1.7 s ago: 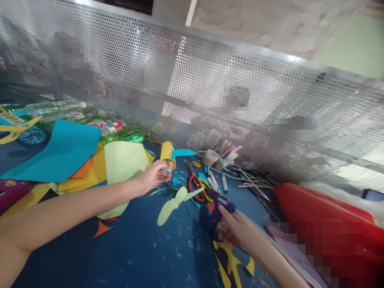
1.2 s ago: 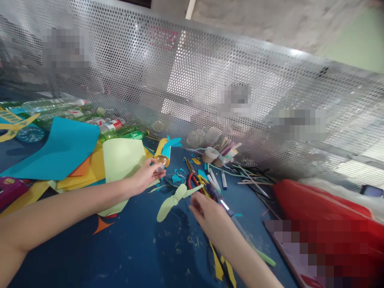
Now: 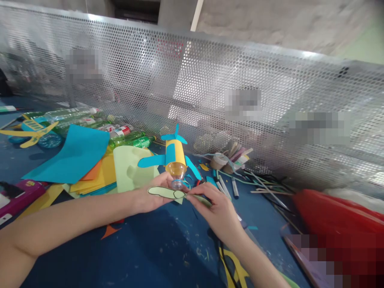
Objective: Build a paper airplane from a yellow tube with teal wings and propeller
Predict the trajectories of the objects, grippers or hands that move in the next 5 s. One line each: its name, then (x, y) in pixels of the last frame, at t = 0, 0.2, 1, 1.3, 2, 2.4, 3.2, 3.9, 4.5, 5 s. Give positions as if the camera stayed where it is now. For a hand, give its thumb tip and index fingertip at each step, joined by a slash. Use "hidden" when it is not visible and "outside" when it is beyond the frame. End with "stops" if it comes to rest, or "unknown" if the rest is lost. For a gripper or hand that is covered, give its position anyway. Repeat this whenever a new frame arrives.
yellow bottle airplane with teal wings: (175, 155) (176, 154) (177, 157) (178, 157) (182, 160) (183, 163) (185, 164) (186, 163) (191, 179) (189, 181)
pale green paper propeller: (178, 194) (179, 193) (181, 193) (182, 194) (185, 199) (185, 201) (180, 204) (175, 201) (162, 195) (159, 187)
left hand: (178, 182)/(185, 181) (179, 187)/(182, 180) (178, 183)/(185, 182) (179, 184)/(185, 183) (181, 191)/(187, 192) (181, 192)/(187, 194) (185, 198)/(189, 197) (186, 184)/(192, 189) (178, 180)/(175, 185) (173, 177)/(169, 176)
right hand: (189, 195)/(189, 197) (190, 194)/(191, 196) (190, 193)/(195, 200) (192, 192)/(196, 200) (183, 198)/(192, 200) (182, 200)/(192, 201) (185, 201)/(192, 203) (181, 201)/(186, 206) (244, 222)/(234, 210) (247, 222)/(229, 210)

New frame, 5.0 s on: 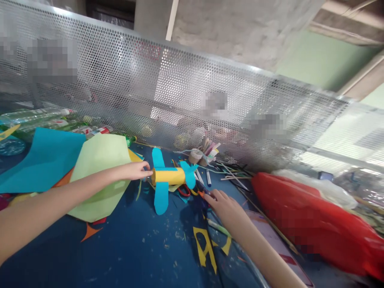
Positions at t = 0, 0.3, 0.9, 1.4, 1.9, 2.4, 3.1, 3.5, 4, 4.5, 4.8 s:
pale green paper propeller: (140, 184) (138, 188) (139, 174) stops
dark blue glue gun: (207, 198) (212, 197) (215, 199) (218, 207) stops
green craft knife: (219, 228) (219, 228) (219, 228) (211, 222) (211, 204) (203, 189) (196, 179) (196, 178) (197, 179) (201, 185) (201, 185)
pale green paper sheet: (104, 158) (104, 158) (104, 158) (104, 158) (104, 158) (104, 158) (99, 159) (113, 112) (81, 123) (86, 139) (86, 139)
white marker with black tip: (209, 178) (209, 178) (209, 178) (209, 178) (209, 178) (209, 178) (209, 178) (209, 178) (209, 178) (212, 163) (216, 155)
left hand: (154, 174)/(151, 173) (150, 171)/(151, 169) (176, 238)/(178, 233) (163, 198)/(164, 194) (147, 180)/(150, 169) (149, 180)/(153, 170) (120, 166)/(134, 151) (102, 110)/(115, 96) (100, 144)/(99, 149) (150, 169)/(152, 158) (154, 182)/(154, 165)
right hand: (216, 204)/(203, 197) (225, 206)/(210, 196) (227, 209)/(215, 200) (217, 223)/(209, 212) (210, 183)/(208, 185) (199, 179)/(202, 180) (197, 183)/(202, 188) (198, 183)/(202, 187) (199, 184)/(201, 188) (211, 167)/(209, 163) (212, 158)/(212, 154)

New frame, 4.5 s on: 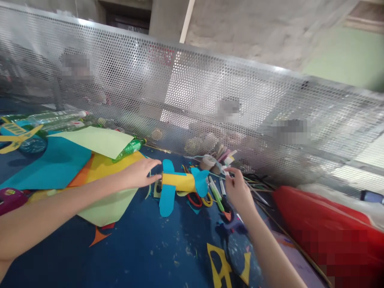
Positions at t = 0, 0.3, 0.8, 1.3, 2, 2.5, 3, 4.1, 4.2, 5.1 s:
yellow bottle airplane with teal wings: (178, 182) (179, 182) (176, 180) (176, 181) (176, 181) (176, 181) (177, 181) (180, 188) stops
white marker with black tip: (228, 173) (235, 165) (186, 196) (186, 208) (184, 209) (181, 207) (191, 202) (190, 211) (190, 212) (187, 214)
left hand: (160, 174)/(162, 163) (164, 189)/(164, 170) (154, 179)/(165, 168) (171, 209)/(170, 214) (171, 211)/(171, 217) (173, 208)/(171, 210) (163, 201)/(168, 192) (167, 233)/(169, 217) (167, 234)/(170, 219) (167, 237)/(170, 222)
right hand: (226, 176)/(224, 172) (230, 168)/(229, 163) (182, 189)/(184, 195) (174, 198)/(179, 206) (173, 199)/(178, 207) (178, 197)/(182, 205) (198, 188)/(188, 198) (182, 197)/(185, 207) (181, 198)/(187, 209) (177, 201)/(184, 213)

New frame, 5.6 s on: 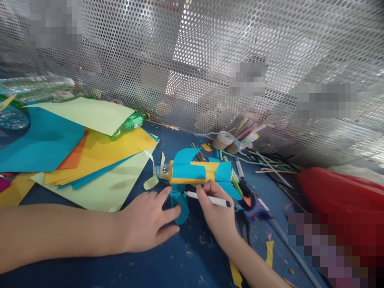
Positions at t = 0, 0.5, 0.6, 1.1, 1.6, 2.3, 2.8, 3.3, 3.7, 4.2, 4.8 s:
white marker with black tip: (208, 199) (205, 206) (204, 207) (202, 204) (201, 199) (207, 204) (209, 206) (204, 203) (198, 200) (210, 201) (204, 198)
right hand: (199, 185)/(207, 200) (194, 190)/(206, 205) (192, 191)/(204, 206) (191, 189)/(202, 204) (188, 186)/(197, 198) (197, 188)/(209, 204) (199, 191)/(212, 206) (194, 188)/(206, 204) (187, 187)/(196, 200) (202, 185)/(198, 198) (192, 186)/(199, 196)

